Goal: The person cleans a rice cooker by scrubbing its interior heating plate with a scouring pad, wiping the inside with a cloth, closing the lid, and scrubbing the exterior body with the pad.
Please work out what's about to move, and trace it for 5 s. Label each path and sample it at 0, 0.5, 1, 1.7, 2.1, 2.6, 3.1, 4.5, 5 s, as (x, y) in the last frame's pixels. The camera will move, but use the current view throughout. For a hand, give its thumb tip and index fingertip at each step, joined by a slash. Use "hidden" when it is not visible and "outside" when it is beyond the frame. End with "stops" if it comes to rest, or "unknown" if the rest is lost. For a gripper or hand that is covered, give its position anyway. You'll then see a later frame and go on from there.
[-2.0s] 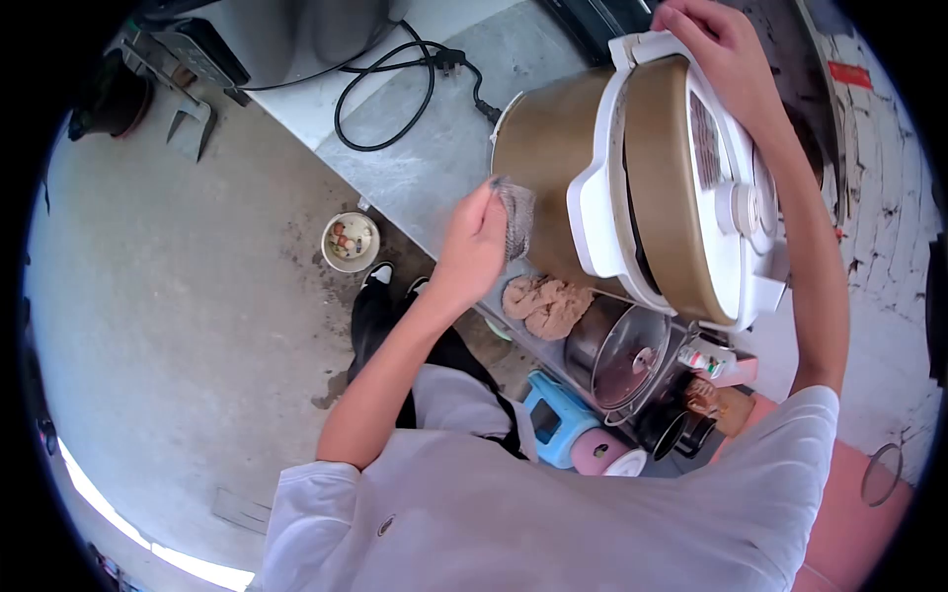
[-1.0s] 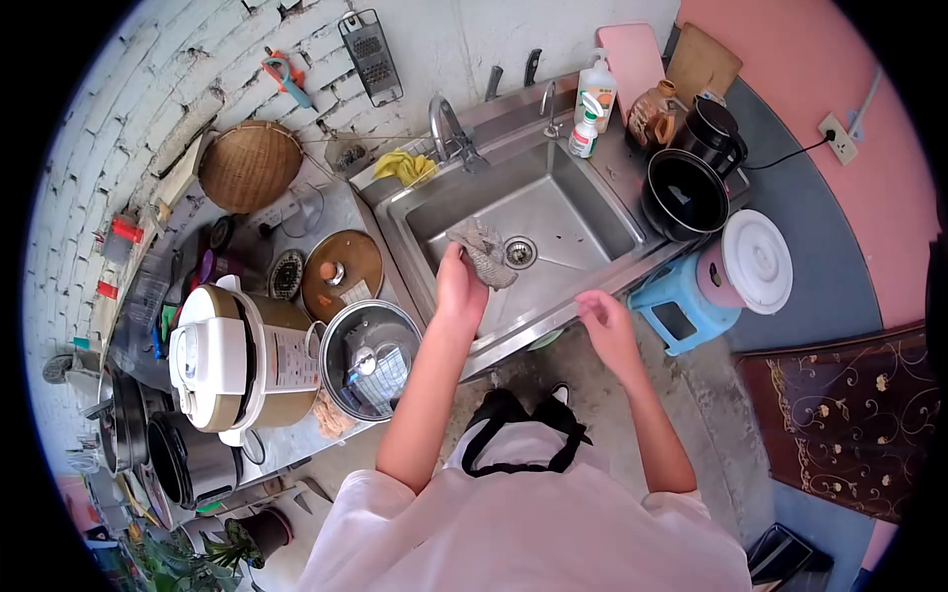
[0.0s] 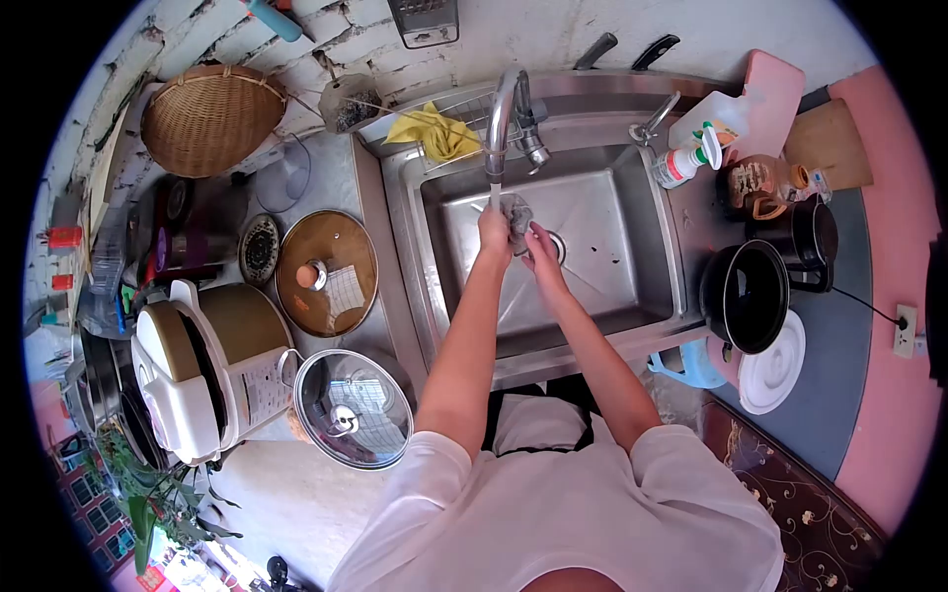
grey scouring pad: (515, 222) (453, 227) (507, 219) (580, 229) (597, 210) (622, 183) (651, 151) (734, 93) (735, 89)
left hand: (498, 204)/(512, 198) (447, 225)/(459, 218) (479, 184)/(498, 203) (566, 240)/(545, 220) (545, 280)/(536, 276) (561, 248)/(570, 243) (654, 147)/(651, 136) (733, 96)/(730, 78) (733, 94)/(730, 74)
right hand: (527, 228)/(525, 220) (447, 209)/(436, 206) (507, 179)/(499, 177) (582, 209)/(571, 224) (570, 259)/(568, 271) (576, 237)/(568, 245) (591, 268)/(582, 251) (765, 121)/(762, 91) (766, 120)/(762, 90)

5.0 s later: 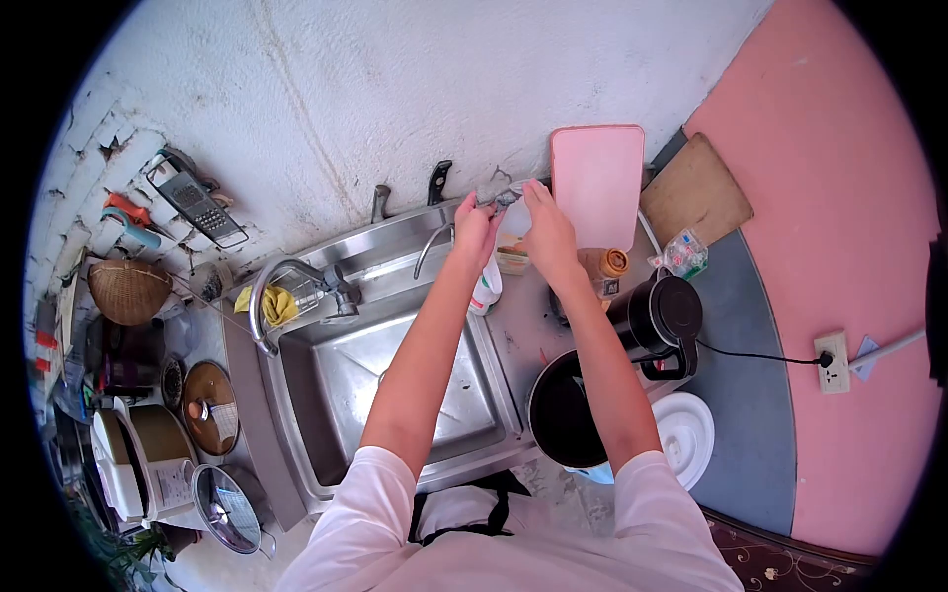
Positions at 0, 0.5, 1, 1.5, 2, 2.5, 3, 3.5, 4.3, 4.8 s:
grey scouring pad: (499, 198) (393, 362) outside outside (163, 560) (134, 484) (139, 492) (135, 482) (120, 462) (120, 478)
left hand: (495, 206)/(492, 183) (396, 381)/(392, 345) outside/(262, 587) outside (163, 564)/(162, 558) (137, 490)/(131, 478) (148, 508)/(137, 489) (141, 496)/(132, 477) (126, 478)/(118, 456) (126, 495)/(121, 472)
right hand: (538, 219)/(529, 185) (402, 354)/(394, 335) outside/(248, 591) outside unknown

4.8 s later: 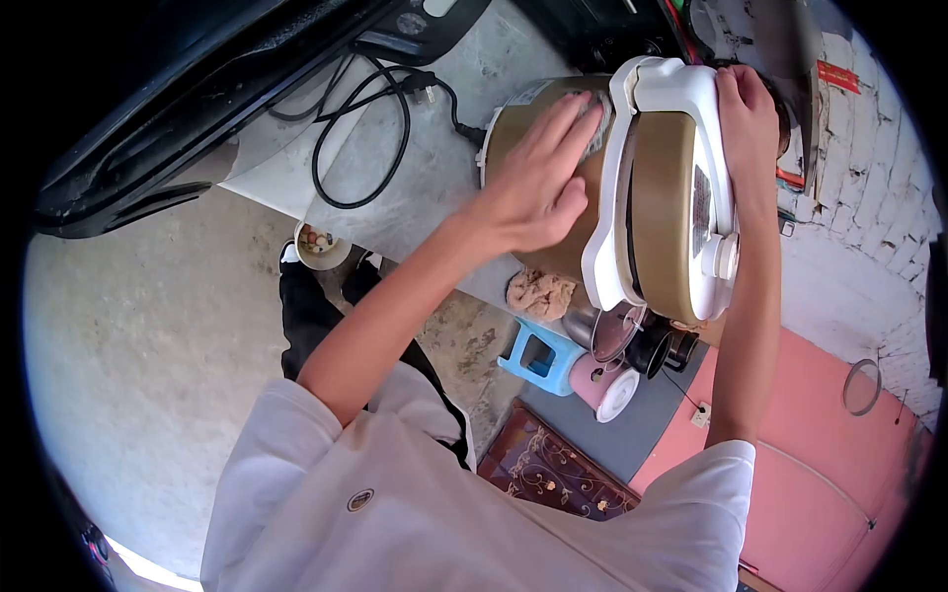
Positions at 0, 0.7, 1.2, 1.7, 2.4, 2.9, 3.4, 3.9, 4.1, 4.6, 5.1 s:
grey scouring pad: (591, 121) (547, 234) (508, 196) (516, 220) (510, 240) (534, 251) (547, 201) (566, 228) (566, 222) (557, 206) (549, 236)
left hand: (590, 180)/(587, 109) (550, 271)/(543, 216) (522, 237)/(499, 180) (544, 271)/(514, 213) (537, 277)/(506, 227) (563, 293)/(534, 238) (560, 273)/(545, 209) (560, 287)/(574, 234) (565, 285)/(577, 226) (551, 263)/(558, 206) (559, 286)/(567, 235)
right hand: (726, 69)/(725, 77) (719, 65)/(713, 61) (725, 63)/(718, 64) (726, 67)/(720, 69) (727, 61)/(721, 64) (728, 63)/(722, 69) (725, 72)/(721, 75) stops

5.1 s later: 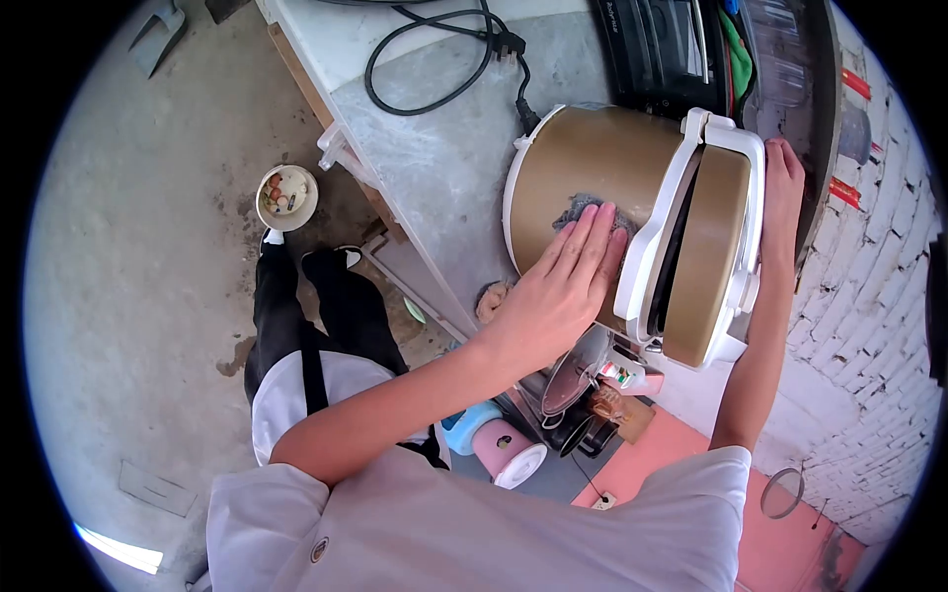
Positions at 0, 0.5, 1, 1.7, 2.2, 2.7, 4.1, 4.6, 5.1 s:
grey scouring pad: (591, 222) (588, 200) (562, 214) (560, 175) (534, 225) (542, 194) (553, 258) (586, 359) (527, 377)
gold and white rice cooker: (640, 229) (640, 231) (638, 230) (641, 232) (641, 231) (640, 233) (665, 236) (653, 240) (653, 240)
left hand: (577, 284)/(614, 224) (559, 275)/(596, 209) (542, 269)/(572, 199) (535, 249)/(561, 178) (529, 282)/(540, 214) (529, 252)/(548, 179) (558, 278)/(573, 234) (586, 364)/(597, 332) (555, 377)/(540, 345)
right hand: (773, 142)/(760, 150) (772, 145)/(760, 155) (771, 138)/(760, 149) (772, 143)/(759, 152) (773, 140)/(759, 145) (772, 141)/(760, 149) (768, 135)/(756, 133) (548, 414)/(583, 371) (517, 377)/(530, 361)

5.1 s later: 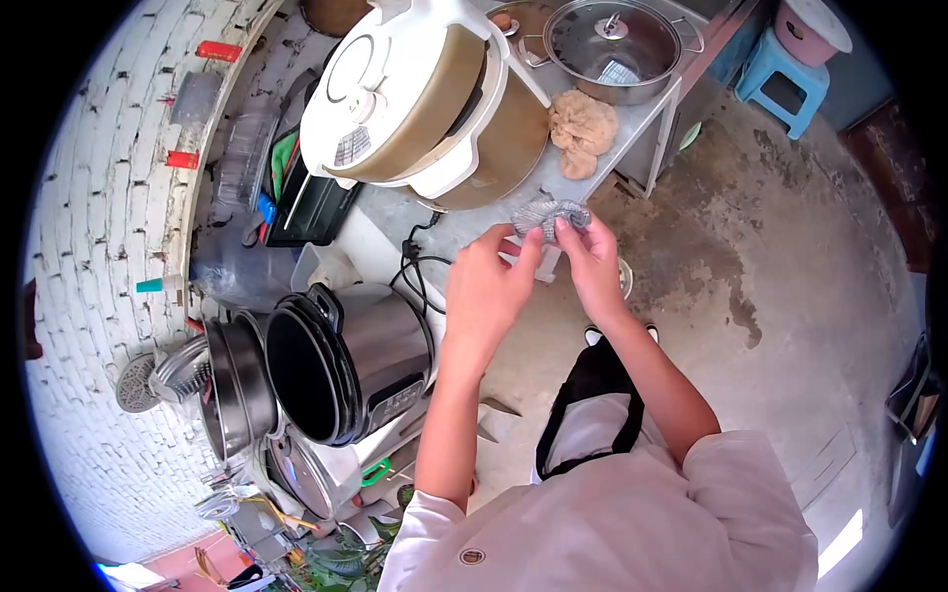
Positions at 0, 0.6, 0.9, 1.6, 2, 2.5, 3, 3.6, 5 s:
grey scouring pad: (550, 221) (534, 156) (501, 169) (517, 99) (523, 83) (557, 130) (517, 116) (531, 121) (500, 145)
left hand: (523, 227)/(514, 235) (467, 81)/(442, 87) (481, 76)/(454, 83) (481, 52)/(454, 75) stops
right hand: (556, 223)/(548, 207) (530, 154)/(538, 146) (498, 176)/(502, 166) (513, 129)/(516, 104) (522, 117)/(520, 97) (554, 138)/(551, 131) (526, 153)/(524, 135) (535, 158)/(533, 129) (501, 182)/(508, 152)

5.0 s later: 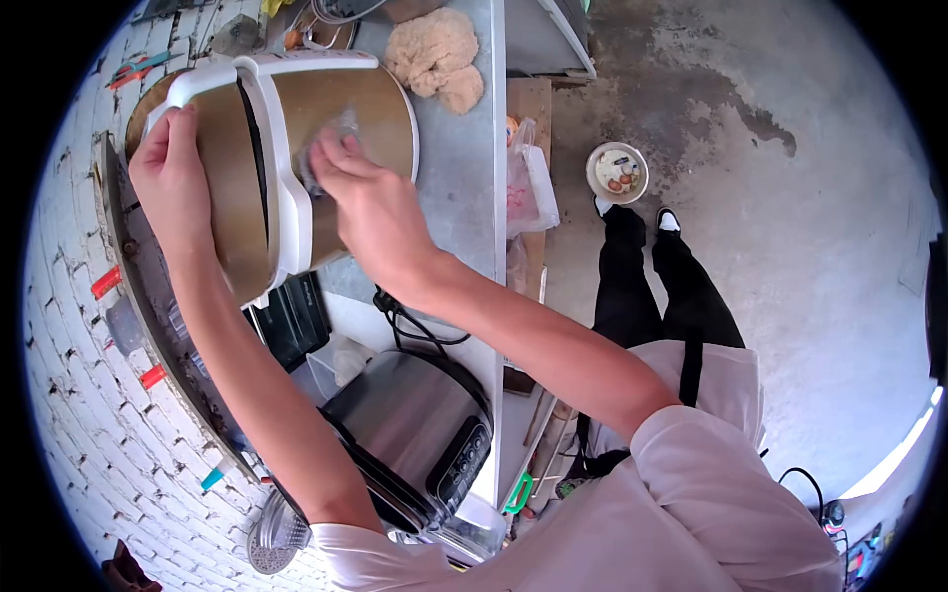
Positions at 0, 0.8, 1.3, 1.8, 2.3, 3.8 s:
grey scouring pad: (329, 152) (397, 130) (333, 204) (339, 224) (338, 218) (357, 77)
gold and white rice cooker: (281, 166) (277, 180) (269, 172) (274, 172) (279, 173) (233, 158)
left hand: (186, 104)/(200, 128) (184, 104)/(199, 104) (184, 107)/(195, 138) (180, 107)/(193, 132) (178, 110)/(194, 112) (191, 115)/(186, 159)
right hand: (368, 186)/(343, 152) (412, 152)/(403, 141) (349, 239)/(312, 220) (355, 243)/(326, 221) (362, 251)/(328, 223) (355, 108)/(348, 101)

